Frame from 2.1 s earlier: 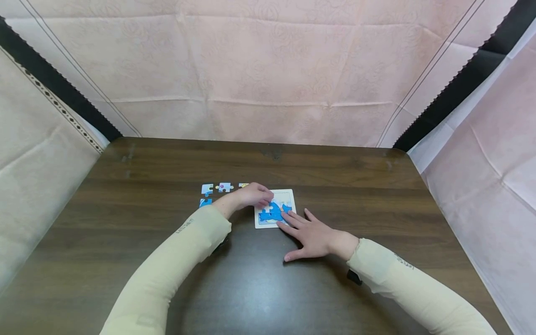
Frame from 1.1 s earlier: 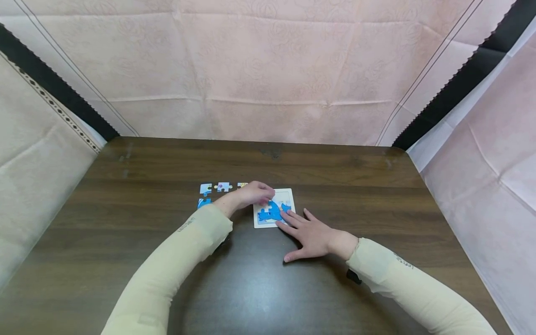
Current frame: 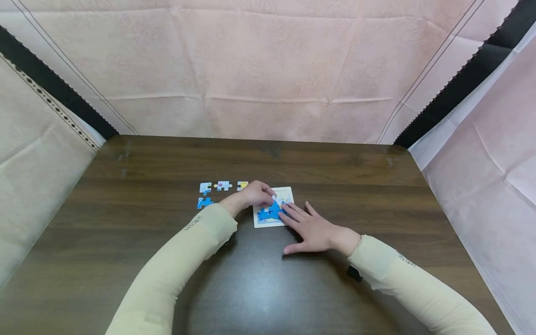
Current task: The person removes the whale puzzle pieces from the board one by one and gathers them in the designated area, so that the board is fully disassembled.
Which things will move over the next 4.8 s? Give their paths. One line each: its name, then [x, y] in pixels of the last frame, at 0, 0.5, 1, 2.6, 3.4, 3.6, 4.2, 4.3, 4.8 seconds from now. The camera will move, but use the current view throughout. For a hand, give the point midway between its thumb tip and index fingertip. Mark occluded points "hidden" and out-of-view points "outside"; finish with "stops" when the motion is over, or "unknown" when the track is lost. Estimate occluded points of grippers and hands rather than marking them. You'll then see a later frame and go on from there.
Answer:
blue cross-shaped whale puzzle piece: [275, 206] [275, 205] [269, 195] [222, 202] stops
left hand: [273, 200] [274, 199] [267, 186] [220, 194] [218, 188] [221, 186] [264, 195] [268, 197] [275, 200]

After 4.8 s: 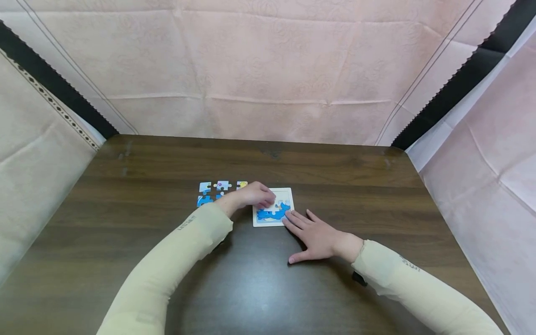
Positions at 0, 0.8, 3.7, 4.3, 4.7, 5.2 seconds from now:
blue and white whale tail puzzle piece: [284, 207] [285, 206] [242, 200] stops
left hand: [274, 199] [282, 202] [235, 192] [255, 201] [261, 205] [262, 205]

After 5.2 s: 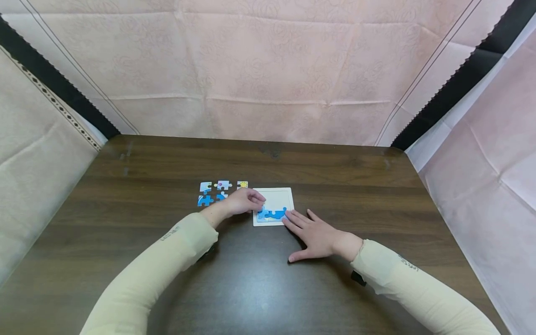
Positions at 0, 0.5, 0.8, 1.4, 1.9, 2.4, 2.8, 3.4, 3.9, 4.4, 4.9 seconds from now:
blue whale chin corner puzzle piece: [262, 216] [263, 215] [263, 218] [252, 210] [233, 204] [210, 209] [200, 215] stops
left hand: [262, 205] [264, 207] [265, 210] [252, 202] [232, 195] [209, 199] [199, 205] [197, 204] [225, 195] [260, 204] [267, 207]

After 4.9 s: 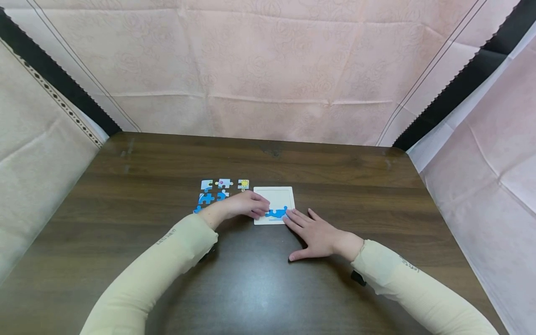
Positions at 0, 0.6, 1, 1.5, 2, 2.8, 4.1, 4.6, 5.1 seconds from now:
blue whale belly edge puzzle piece: [275, 214] [275, 215] [278, 214] [266, 212] [249, 209] [221, 212] stops
left hand: [268, 206] [270, 206] [274, 208] [262, 205] [244, 202] [217, 204] [221, 201] [258, 201] [281, 204]

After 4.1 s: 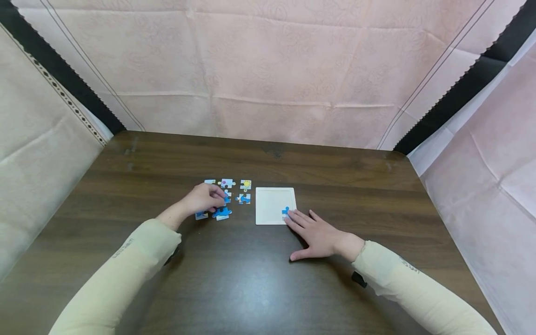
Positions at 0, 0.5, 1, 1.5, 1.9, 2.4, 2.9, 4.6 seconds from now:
light blue corner puzzle piece: [286, 212] [286, 212] [286, 212] [292, 214] [292, 213] [291, 209] [276, 202] [242, 215]
left hand: [224, 201] [260, 201] [282, 205] [288, 206] [289, 208] [287, 205] [274, 198] [238, 207]

